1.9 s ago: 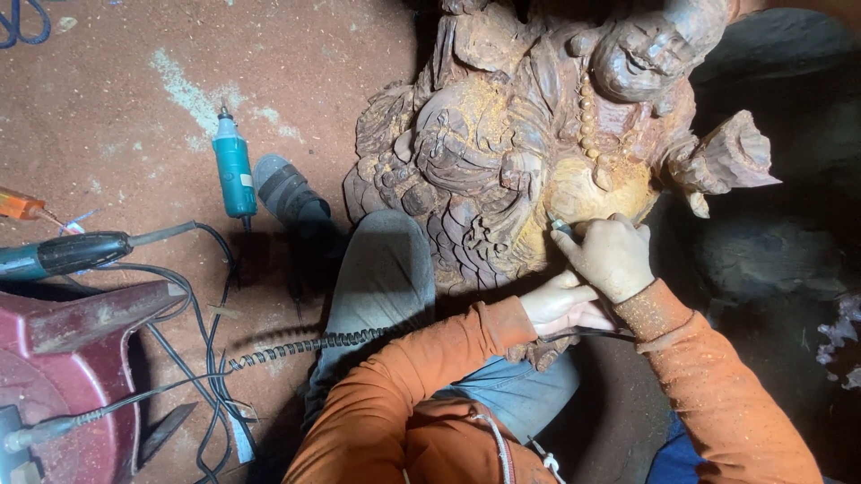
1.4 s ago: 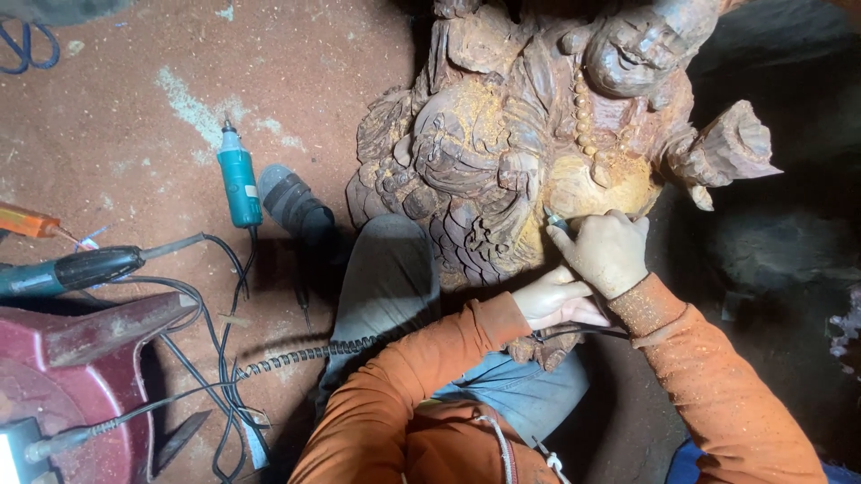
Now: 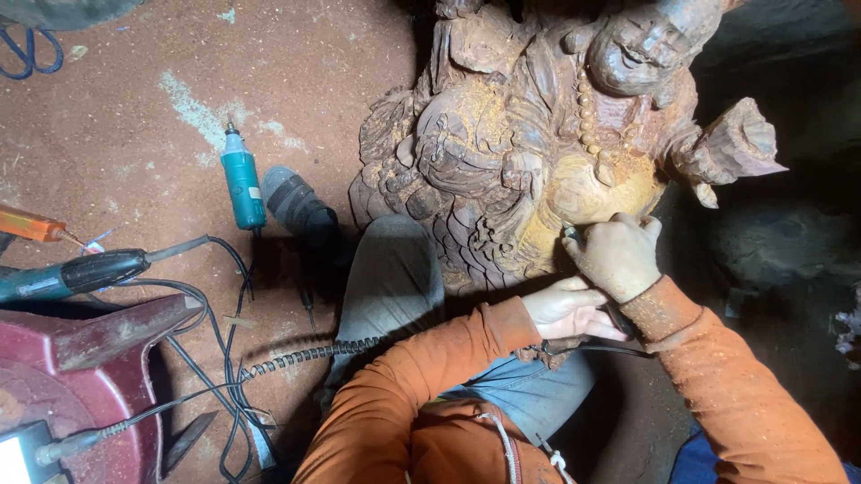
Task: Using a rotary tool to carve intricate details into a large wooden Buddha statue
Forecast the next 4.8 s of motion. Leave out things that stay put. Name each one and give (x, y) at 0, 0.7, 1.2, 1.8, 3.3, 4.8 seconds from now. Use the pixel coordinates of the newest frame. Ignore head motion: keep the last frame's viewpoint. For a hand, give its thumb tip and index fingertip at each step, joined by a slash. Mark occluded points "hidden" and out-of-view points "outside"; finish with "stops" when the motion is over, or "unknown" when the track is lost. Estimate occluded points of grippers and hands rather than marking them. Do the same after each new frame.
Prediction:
black rotary carving handpiece: (597, 281) (588, 267) (588, 267) (589, 269) (595, 256) (605, 255)
left hand: (608, 297)/(614, 290) (609, 287)/(619, 266) (609, 283)/(618, 266) (612, 285)/(623, 269) (621, 282)/(640, 275) (623, 284)/(632, 266)
right hand: (568, 241)/(586, 248) (560, 233)/(580, 244) (563, 236)/(581, 242) (562, 241)/(584, 247) (568, 236)/(586, 242) (588, 238)/(598, 242)

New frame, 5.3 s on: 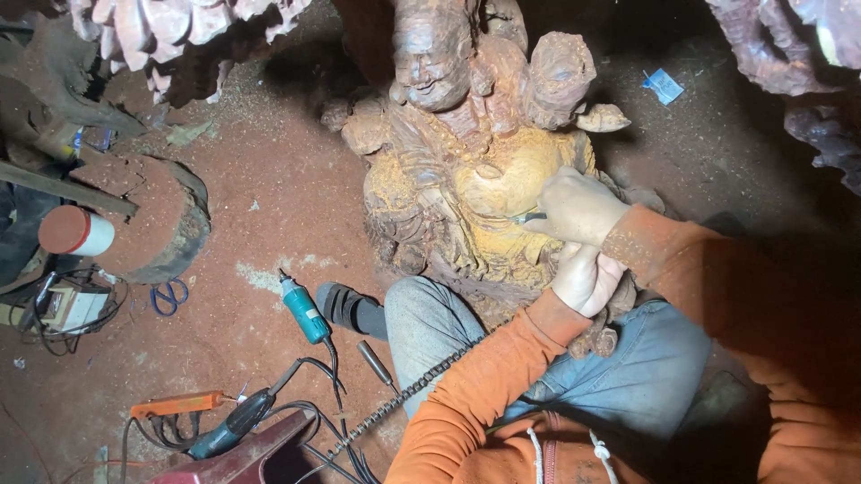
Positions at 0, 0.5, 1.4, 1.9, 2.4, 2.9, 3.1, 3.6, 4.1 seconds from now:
black rotary carving handpiece: (562, 226) (558, 225) (470, 272) (432, 250) stops
left hand: (607, 233)/(607, 212) (599, 235)/(597, 214) (467, 287)/(466, 264) (437, 265)/(447, 235) (441, 261)/(453, 240) (432, 264)/(447, 242) stops
right hand: (528, 226)/(550, 216) (521, 226)/(549, 218) (484, 245)/(479, 249) (456, 225)/(447, 231) (472, 224)/(459, 227) (468, 228)/(453, 232) (466, 229)/(452, 232) stops

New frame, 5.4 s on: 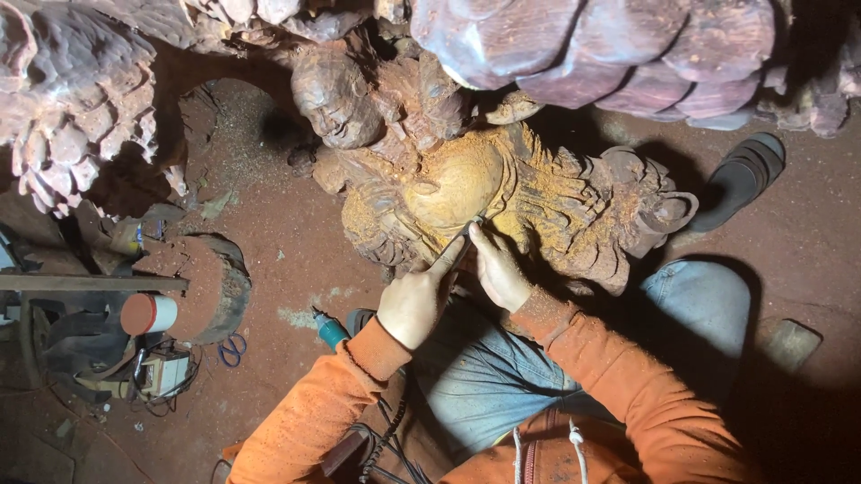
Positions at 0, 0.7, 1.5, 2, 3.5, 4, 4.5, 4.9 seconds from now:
black rotary carving handpiece: (451, 255) (445, 255) (446, 265) (451, 258) (436, 255) (437, 253) (440, 257) (472, 309)
left hand: (451, 276)/(458, 240) (438, 277)/(448, 242) (440, 288)/(448, 251) (446, 276)/(459, 241) (429, 273)/(440, 241) (429, 274)/(439, 244) (434, 275)/(442, 243) (470, 335)/(459, 298)
right hand: (465, 225)/(459, 214) (460, 225)/(454, 224) (460, 233)/(450, 228) (465, 226)/(463, 216) (451, 219)/(446, 222) (453, 221)/(446, 221) (456, 221)/(449, 220) (474, 288)/(479, 301)

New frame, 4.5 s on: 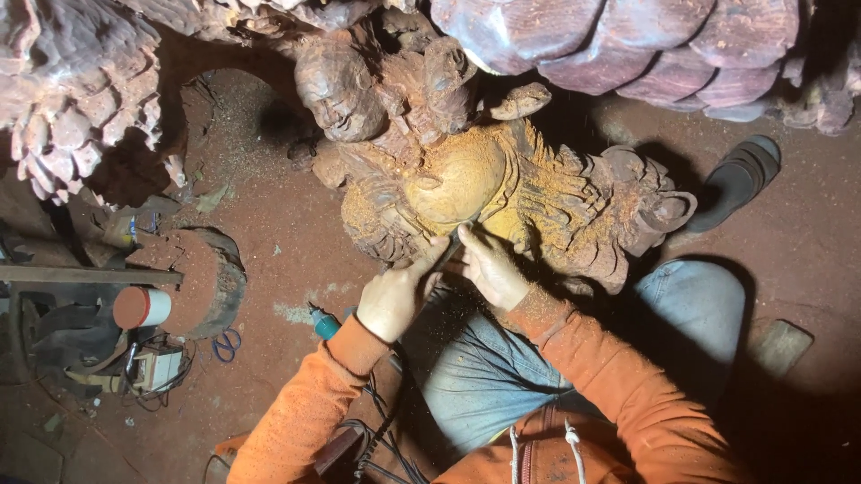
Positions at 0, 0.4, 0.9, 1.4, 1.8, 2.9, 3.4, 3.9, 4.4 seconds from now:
black rotary carving handpiece: (440, 259) (471, 312) (481, 307) (469, 252) (465, 248) (458, 249) (462, 252) (467, 253) (470, 254)
left hand: (435, 278)/(443, 245) (469, 338)/(458, 301) (477, 322)/(461, 283) (462, 257)/(444, 224) (458, 253)/(440, 222) (448, 252)/(432, 219) (455, 256)/(437, 225) (461, 257)/(440, 231) (467, 259)/(445, 236)
right hand: (458, 224)/(449, 223) (473, 291)/(477, 304) (470, 277)/(475, 292) (448, 217)/(473, 242) (445, 211)/(469, 237) (450, 209)/(464, 224) (448, 218)/(465, 235) (448, 222)/(466, 238) (445, 226)/(465, 241)

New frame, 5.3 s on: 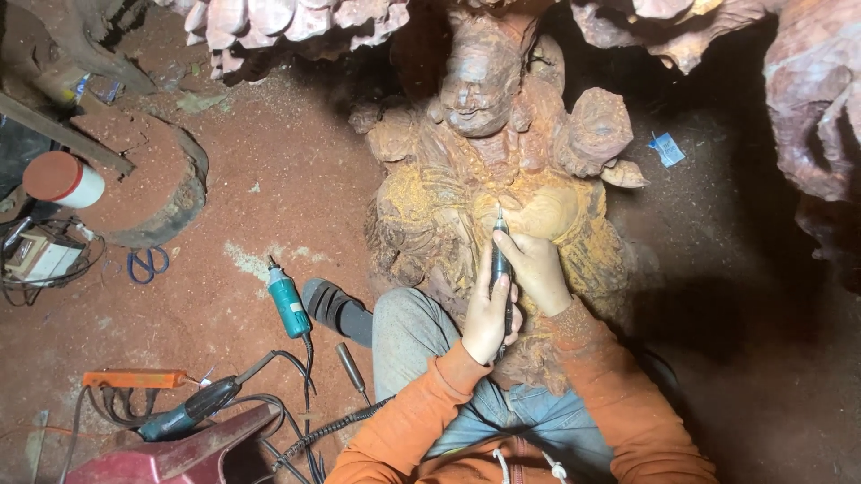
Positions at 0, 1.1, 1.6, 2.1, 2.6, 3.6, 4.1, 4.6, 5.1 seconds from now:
black rotary carving handpiece: (500, 272) (592, 238) (586, 233) (587, 231) (590, 241) (576, 259) (570, 271) (576, 258) (566, 250)
left hand: (498, 275)/(482, 242) (598, 241)/(567, 226) (599, 232)/(597, 222) (597, 234)/(589, 220) (596, 248)/(571, 229) (585, 258)/(550, 234) (579, 274)/(548, 247) (609, 264)/(561, 247) (606, 259)/(588, 239)
right hand: (497, 237)/(499, 262) (537, 206)/(553, 221) (533, 202)/(552, 217) (534, 206)/(551, 220) (529, 209)/(540, 219) (531, 216)/(547, 232) (534, 226)/(550, 244) (539, 228)/(558, 239) (534, 229)/(548, 235)

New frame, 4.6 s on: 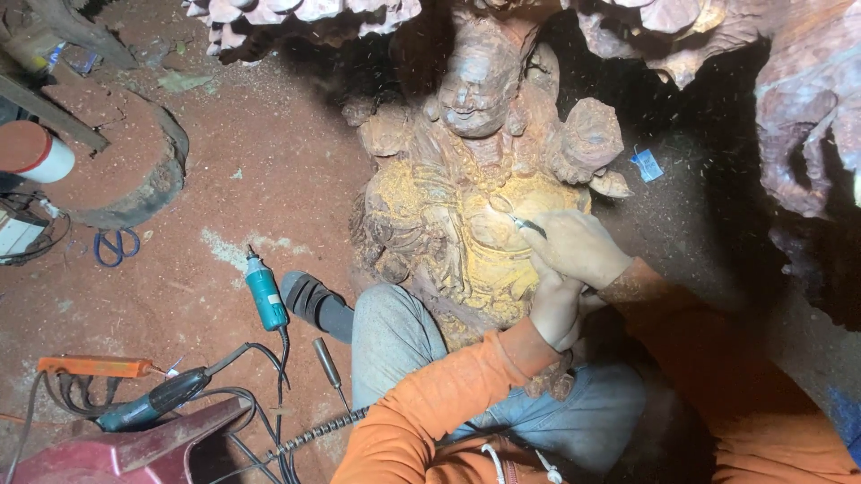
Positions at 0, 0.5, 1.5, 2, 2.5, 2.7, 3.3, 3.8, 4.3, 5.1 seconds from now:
black rotary carving handpiece: (558, 261) (550, 252) (536, 258) (533, 269) (526, 272) (523, 272) (503, 272) (498, 272) (496, 270) (458, 238)
left hand: (589, 268)/(543, 250) (588, 262)/(571, 243) (553, 272)/(542, 245) (541, 278)/(532, 247) (528, 278)/(525, 247) (527, 279)/(525, 244) (501, 266)/(510, 250) (493, 267)/(503, 249) (490, 266)/(500, 251) (452, 248)/(459, 226)
right hand: (526, 229)/(543, 241) (521, 229)/(533, 236) (501, 232)/(522, 240) (498, 230)/(517, 242) (494, 221)/(517, 242) (491, 223)/(515, 243) (486, 214)/(510, 243) (478, 215)/(505, 242) (478, 217)/(505, 242) (475, 207)/(476, 209)

